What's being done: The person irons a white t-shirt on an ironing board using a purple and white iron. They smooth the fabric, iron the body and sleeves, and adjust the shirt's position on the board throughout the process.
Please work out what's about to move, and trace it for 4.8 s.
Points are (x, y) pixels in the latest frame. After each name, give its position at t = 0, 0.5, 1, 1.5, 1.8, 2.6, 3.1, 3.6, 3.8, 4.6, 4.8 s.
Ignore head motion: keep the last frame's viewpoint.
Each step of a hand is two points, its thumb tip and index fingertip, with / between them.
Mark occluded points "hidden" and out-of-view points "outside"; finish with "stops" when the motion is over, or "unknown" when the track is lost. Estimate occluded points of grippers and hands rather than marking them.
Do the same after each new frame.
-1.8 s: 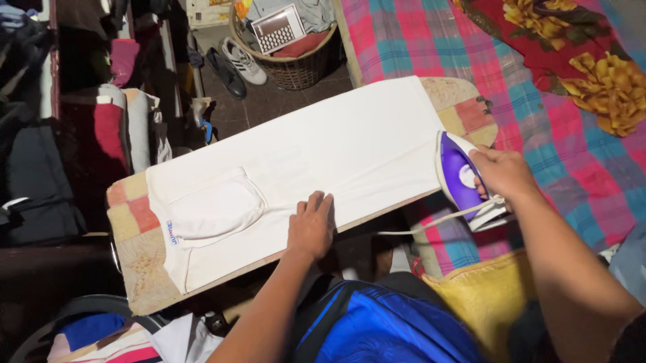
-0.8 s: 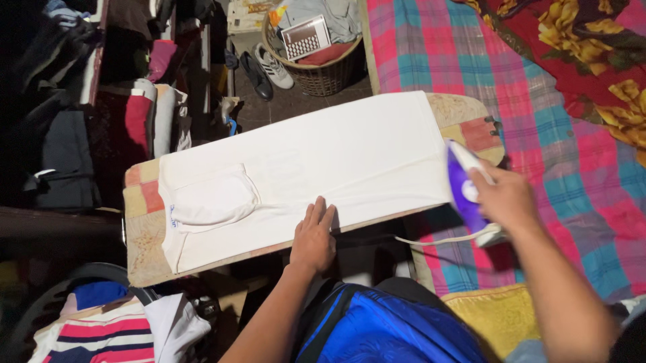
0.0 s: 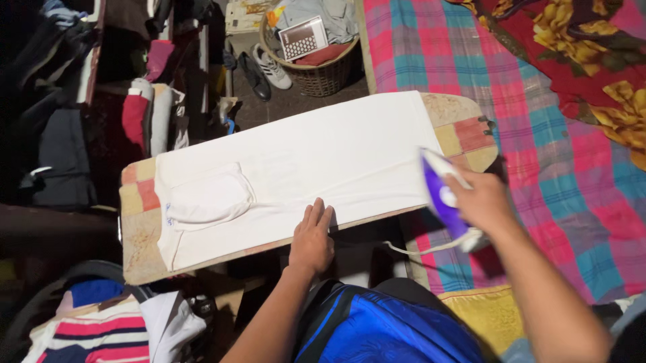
purple and white iron: (448, 194) (452, 188) (439, 187) (383, 206) (354, 219) (217, 255) (186, 256) (191, 254) (191, 255) (198, 249) (212, 244)
left hand: (324, 240)/(329, 207) (328, 245)/(325, 210) (320, 256)/(307, 222) (297, 260)/(276, 230) (267, 268)/(246, 241) (187, 284)/(170, 257) (176, 276)/(167, 255) (172, 257)/(170, 250) (172, 257)/(171, 250) (185, 252)/(179, 251) (186, 253)/(181, 251)
right hand: (446, 180)/(448, 170) (448, 163)/(449, 156) (437, 180)/(429, 164) (381, 203)/(373, 191) (350, 217)/(344, 205) (207, 253)/(214, 238) (173, 256)/(183, 240) (185, 256)/(193, 241) (184, 260)/(191, 243) (187, 245)/(198, 229) (199, 238)/(211, 223)

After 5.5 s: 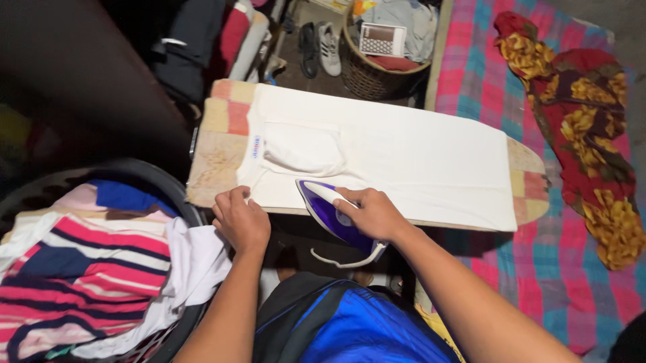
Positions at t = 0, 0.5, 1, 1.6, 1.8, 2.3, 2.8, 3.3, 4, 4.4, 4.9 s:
purple and white iron: (338, 212) (424, 231) (442, 230) (388, 221) (381, 217) (424, 237) (399, 224) (491, 232) (479, 221) (511, 226) (469, 238)
left hand: (254, 202)/(249, 192) (351, 218)/(355, 200) (344, 211)/(339, 188) (337, 214)/(339, 180) (339, 212)/(341, 178) (343, 215)/(349, 183) (367, 229)/(373, 205) (360, 231)/(363, 206) (381, 243)/(386, 216) (381, 246)/(386, 217) (355, 241)/(349, 215)
right hand: (336, 202)/(338, 190) (427, 222)/(425, 212) (444, 222)/(439, 211) (390, 209)/(391, 198) (383, 206)/(387, 198) (431, 222)/(434, 214) (406, 213)/(408, 204) (499, 214)/(492, 215) (486, 203)/(481, 195) (517, 213)/(511, 205) (469, 230)/(458, 218)

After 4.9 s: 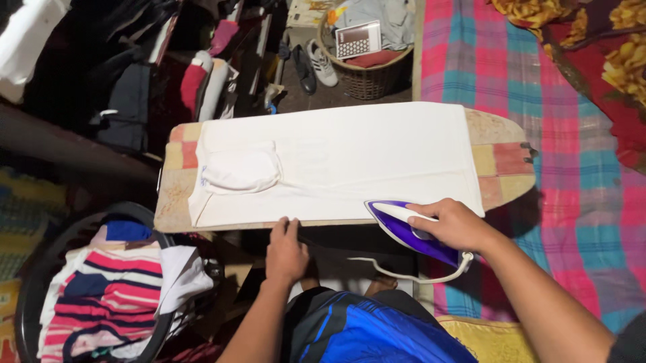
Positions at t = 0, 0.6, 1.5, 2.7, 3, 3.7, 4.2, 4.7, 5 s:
purple and white iron: (417, 229) (295, 231) (309, 228) (205, 228) (219, 223) (211, 235) (160, 210) (121, 153) (137, 164)
left hand: (299, 244)/(294, 219) (219, 248)/(214, 225) (192, 250)/(185, 227) (187, 246)/(184, 227) (189, 249)/(186, 227) (197, 236)/(204, 230) (158, 207)/(171, 207) (129, 182)/(119, 167) (147, 189)/(136, 178)
right hand: (411, 221)/(407, 207) (284, 226)/(288, 213) (300, 225)/(304, 212) (190, 228)/(199, 215) (202, 214)/(213, 204) (200, 225)/(210, 214) (143, 235)/(154, 198) (189, 227)/(201, 214) (218, 224)/(231, 211)

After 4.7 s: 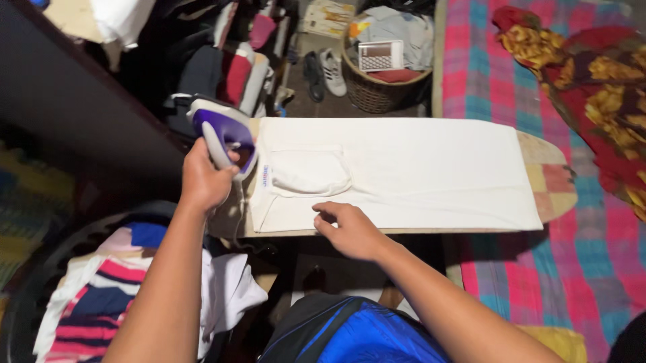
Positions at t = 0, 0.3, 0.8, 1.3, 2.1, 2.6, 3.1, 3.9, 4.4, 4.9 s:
purple and white iron: (224, 136) (234, 150) stops
white t-shirt: (394, 174) (394, 174) (394, 174) (394, 174) (409, 155) (405, 160) (406, 163) (405, 164) stops
left hand: (234, 169)/(226, 151) (248, 178)/(238, 164) (258, 178)/(239, 165) (291, 175)/(289, 172) (296, 142)/(291, 143) (304, 128)/(303, 128) (304, 119)/(305, 127) (287, 161)/(290, 164) (297, 211)/(294, 203) (297, 218)/(295, 207)
right hand: (316, 220)/(315, 208) (336, 219)/(338, 207) (359, 217)/(362, 207) (371, 172)/(374, 165) (351, 150)/(356, 145) (365, 145)/(364, 140) (364, 141)/(362, 143) (369, 165)/(366, 171) (362, 211)/(363, 207) (368, 221)/(366, 214)

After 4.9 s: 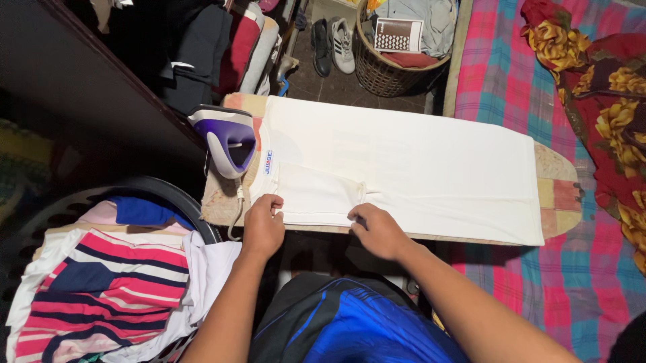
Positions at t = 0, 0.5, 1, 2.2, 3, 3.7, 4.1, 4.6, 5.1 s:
left hand: (280, 214)/(279, 203) (289, 200)/(298, 177) (276, 205)/(280, 168) (310, 241)/(317, 206) (302, 254)/(303, 223) (333, 231)/(323, 204) (329, 224)/(320, 200) (273, 228)/(280, 206) (263, 243)/(271, 214)
right hand: (354, 226)/(352, 217) (347, 207)/(337, 186) (357, 205)/(352, 180) (338, 242)/(331, 213) (347, 255)/(339, 222) (399, 251)/(390, 222) (383, 245)/(374, 217) (338, 244)/(330, 212) (351, 253)/(356, 227)

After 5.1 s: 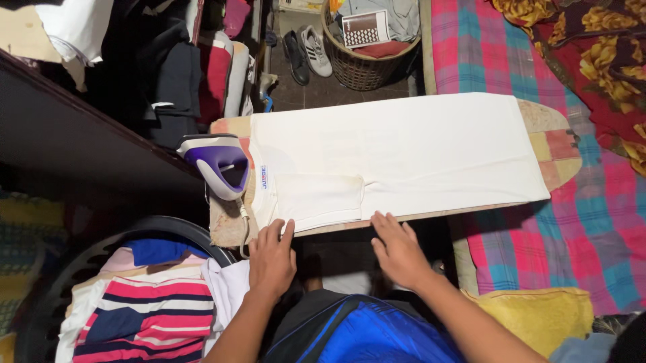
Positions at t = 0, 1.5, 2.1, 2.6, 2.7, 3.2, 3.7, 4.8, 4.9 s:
purple and white iron: (216, 164) (209, 155) (253, 203) (349, 161) (365, 161) (369, 208) (331, 218) stops
left hand: (290, 251)/(291, 222) (214, 155)/(207, 160) (260, 191)/(263, 205) (369, 164)/(372, 176) (375, 163)/(382, 175) (296, 203)/(291, 194) (282, 214)/(276, 196) (287, 220)/(282, 197) (291, 220)/(285, 197)
right hand: (375, 242)/(374, 217) (401, 228)/(396, 217) (329, 234)/(318, 211) (378, 204)/(369, 176) (387, 201)/(379, 176) (376, 207)/(372, 191) (325, 211)/(324, 197) (332, 213)/(333, 203) (330, 213)/(331, 202)

